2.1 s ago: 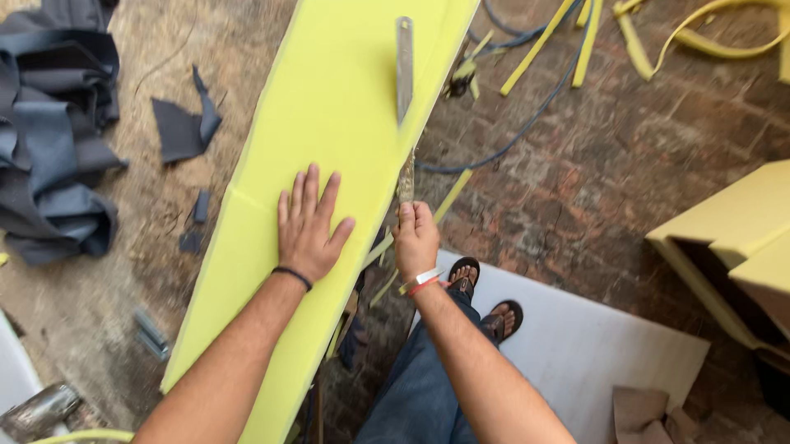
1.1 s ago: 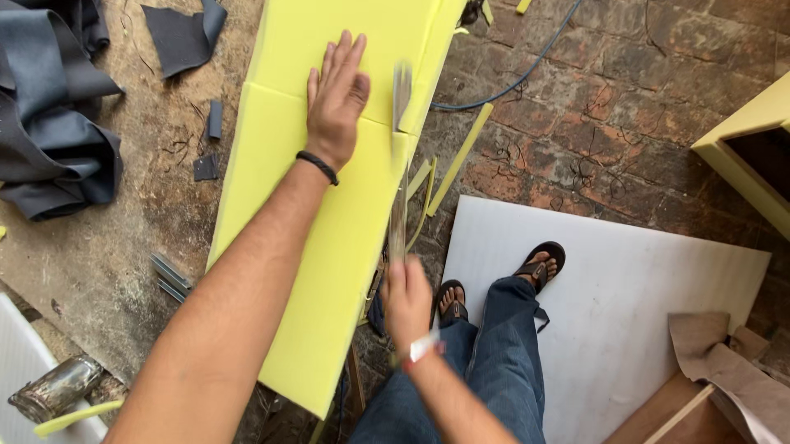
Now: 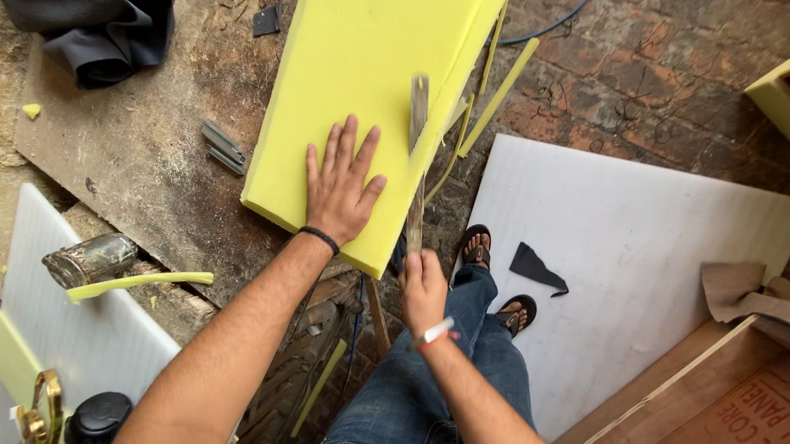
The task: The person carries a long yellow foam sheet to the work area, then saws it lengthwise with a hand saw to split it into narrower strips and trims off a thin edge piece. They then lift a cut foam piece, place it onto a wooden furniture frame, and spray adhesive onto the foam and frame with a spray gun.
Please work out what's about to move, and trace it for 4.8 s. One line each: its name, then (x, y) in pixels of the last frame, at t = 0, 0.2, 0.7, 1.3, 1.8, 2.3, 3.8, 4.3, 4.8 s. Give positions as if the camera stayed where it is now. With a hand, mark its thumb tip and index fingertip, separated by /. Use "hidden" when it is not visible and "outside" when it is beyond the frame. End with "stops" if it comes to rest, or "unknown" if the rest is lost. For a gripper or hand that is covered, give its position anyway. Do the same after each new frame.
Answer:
long metal saw blade: (417, 166) (409, 190) (388, 258) (507, 188) (647, 4) (313, 20) (185, 275) (195, 260) (184, 212)
left hand: (388, 170)/(377, 123) (383, 172)/(374, 126) (390, 155)/(385, 108) (400, 157)/(394, 109) (415, 163)/(400, 119) (397, 170)/(380, 164) outside outside (284, 351)/(290, 338)
right hand: (410, 264)/(403, 270) (404, 272)/(398, 282) (383, 303)/(376, 312) (487, 273)/(477, 279) (606, 152)/(591, 152) (436, 67)/(428, 77) (260, 242)/(267, 245) (255, 234)/(262, 236) (263, 199)/(265, 200)

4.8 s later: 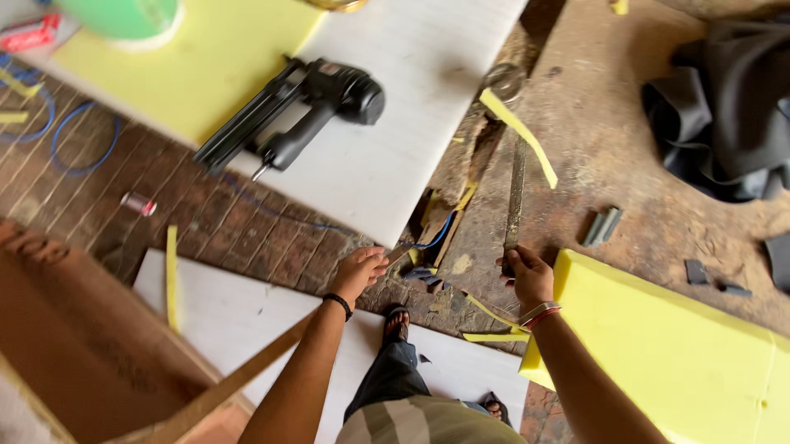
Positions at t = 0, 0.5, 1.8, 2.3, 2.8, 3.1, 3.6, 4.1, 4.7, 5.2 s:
long metal saw blade: (516, 200) (560, 222) stops
glue-crusted metal spray gun: (504, 84) (504, 84) (484, 111) (504, 280) outside outside outside outside outside outside
long yellow foam sheet: (679, 364) (679, 364) (679, 364) (679, 364) (679, 364) (679, 364) (679, 364) outside outside outside
left hand: (378, 257)/(382, 253) (425, 224)/(425, 217) (490, 132)/(477, 73) (509, 307)/(506, 213) outside outside/(637, 441) outside/(707, 431) (682, 428)/(704, 418) (536, 359)/(539, 335) (544, 368)/(549, 348)
right hand: (514, 249)/(509, 244) (494, 273)/(528, 249) (464, 302)/(497, 265) (462, 330)/(481, 307) outside outside outside outside outside outside

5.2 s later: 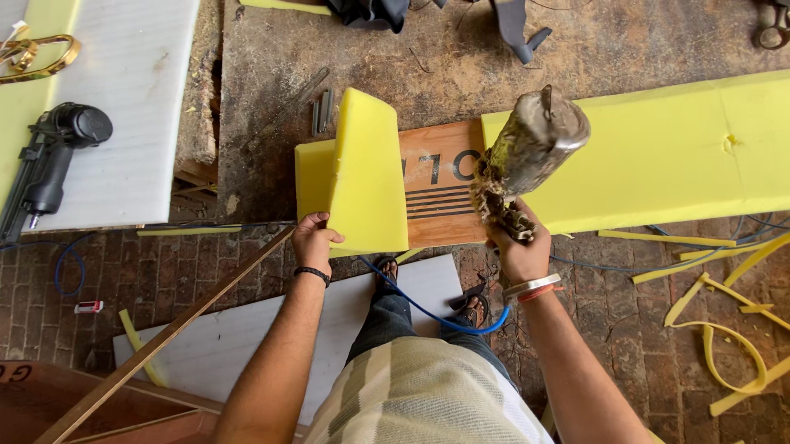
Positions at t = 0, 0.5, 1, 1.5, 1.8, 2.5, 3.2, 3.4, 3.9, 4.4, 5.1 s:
glue-crusted metal spray gun: (525, 158) (519, 223) (570, 190) (611, 281) (637, 316) (617, 296) (510, 195) (509, 196) (727, 321) outside outside
long yellow foam sheet: (617, 160) (608, 164) (661, 156) (594, 176) (598, 180) (463, 174) (463, 174) (463, 174) (463, 174) (463, 174) (682, 151)
left hand: (337, 233)/(330, 216) (342, 232)/(336, 215) (365, 227)/(362, 208) (481, 242)/(480, 214) (492, 255)/(495, 218) (489, 175)/(479, 132) (373, 219)/(354, 184) (343, 210)/(317, 188) (382, 216)/(371, 188) (637, 258)/(645, 207) (677, 217)/(705, 194)
right hand: (494, 229)/(517, 197) (496, 286)/(511, 250) (518, 250)/(552, 228) (539, 319)/(551, 299) (554, 344)/(565, 330) (541, 331)/(555, 315) (467, 260)/(473, 241) (465, 262)/(481, 236) (600, 331)/(633, 313) (770, 376)/outside (730, 350)/(744, 337)

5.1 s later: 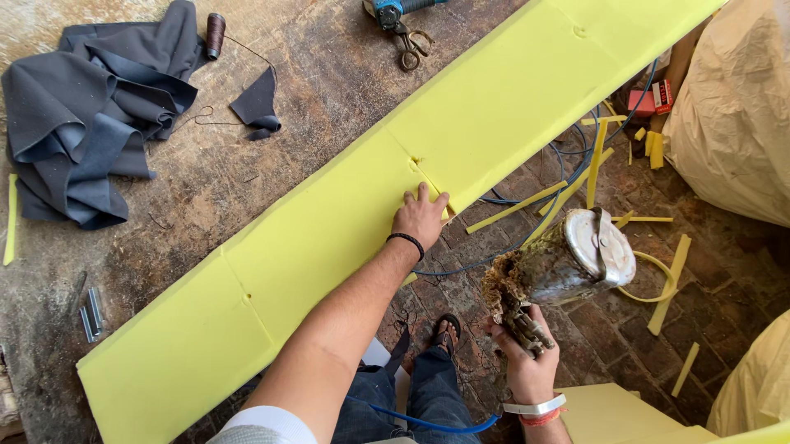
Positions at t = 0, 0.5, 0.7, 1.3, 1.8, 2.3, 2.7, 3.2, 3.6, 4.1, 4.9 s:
glue-crusted metal spray gun: (555, 271) (529, 228) (530, 218) (550, 220) (493, 201) (488, 190) (546, 210) (551, 178) (414, 129) (352, 147) (241, 167)
long yellow foam sheet: (407, 166) (406, 169) (404, 166) (413, 170) (413, 192) (407, 201) (412, 194) (406, 194) (406, 194) (406, 194) (443, 234)
left hand: (436, 220)/(442, 190) (406, 216)/(412, 202) (423, 223)/(430, 208) (400, 223)/(416, 206) (393, 228)/(406, 218) (391, 227)/(404, 215) (404, 236)/(428, 202) (431, 242)/(434, 200) (308, 264)/(278, 242) (289, 264)/(257, 226) (310, 281)/(310, 261)
right hand: (497, 329)/(508, 307) (484, 287)/(509, 258) (485, 280)/(509, 250) (495, 281)/(508, 259) (477, 267)/(495, 234) (474, 253)/(481, 227) (508, 271)/(512, 255) (507, 243)/(509, 225) (403, 215)/(398, 193) (343, 232)/(343, 207) (288, 208)/(296, 204)

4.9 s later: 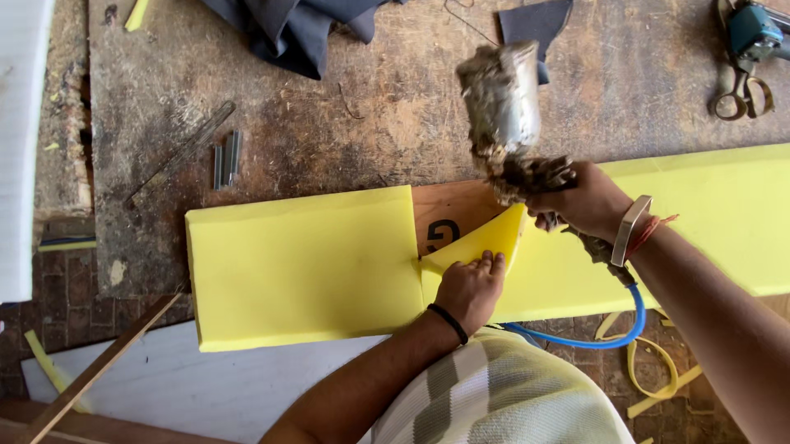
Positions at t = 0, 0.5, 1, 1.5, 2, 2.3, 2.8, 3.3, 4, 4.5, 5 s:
glue-crusted metal spray gun: (504, 123) (491, 126) (501, 128) (636, 155) (711, 208) (743, 255) outside outside outside outside outside
long yellow foam sheet: (543, 253) (541, 256) (545, 256) (513, 248) (596, 212) (596, 212) (596, 212) (596, 212) (596, 212) (591, 209) (517, 199)
left hand: (491, 279)/(496, 257) (493, 283)/(500, 255) (488, 274)/(495, 247) (439, 197)/(429, 180) (455, 203)/(455, 180) (499, 215)/(491, 181) (487, 212)/(479, 176) (616, 314)/(624, 267) outside outside (721, 277)/(740, 258)
right hand: (534, 207)/(534, 202) (518, 209)/(516, 179) (524, 219)/(526, 204) (582, 246)/(587, 209) (608, 279)/(623, 245) (634, 310)/(652, 281) outside outside outside outside outside

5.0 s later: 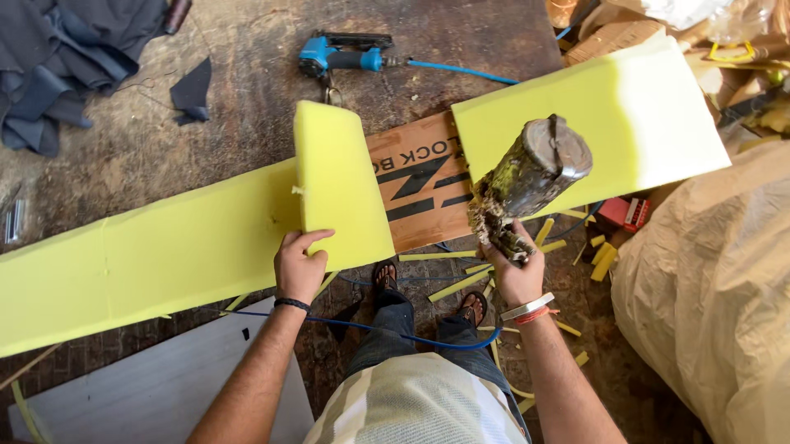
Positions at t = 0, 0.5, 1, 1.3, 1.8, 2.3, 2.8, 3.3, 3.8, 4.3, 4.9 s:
glue-crusted metal spray gun: (525, 183) (497, 148) (540, 208) (514, 209) (529, 214) (571, 240) (634, 304) (596, 259) (503, 170) (426, 173) (427, 174)
long yellow foam sheet: (290, 216) (286, 217) (294, 222) (293, 225) (291, 222) (296, 224) (315, 224) (303, 230) stops
left hand: (320, 251)/(331, 233) (315, 259)/(324, 238) (330, 249)/(339, 230) (331, 247)/(342, 229) (340, 243)/(353, 223) (439, 240)/(445, 208) (474, 250)/(487, 212) (464, 177)/(453, 133) (351, 191)/(334, 161) (328, 199)/(308, 165) (326, 270)/(341, 224)
right hand: (488, 246)/(502, 220) (466, 219)/(482, 188) (504, 271)/(528, 240) (481, 278)/(501, 244) (493, 285)/(512, 247) (518, 297)/(537, 271) (549, 338)/(561, 322) (522, 304)/(532, 287) (458, 241)/(464, 226) (403, 242)/(409, 220) (392, 246)/(400, 226)

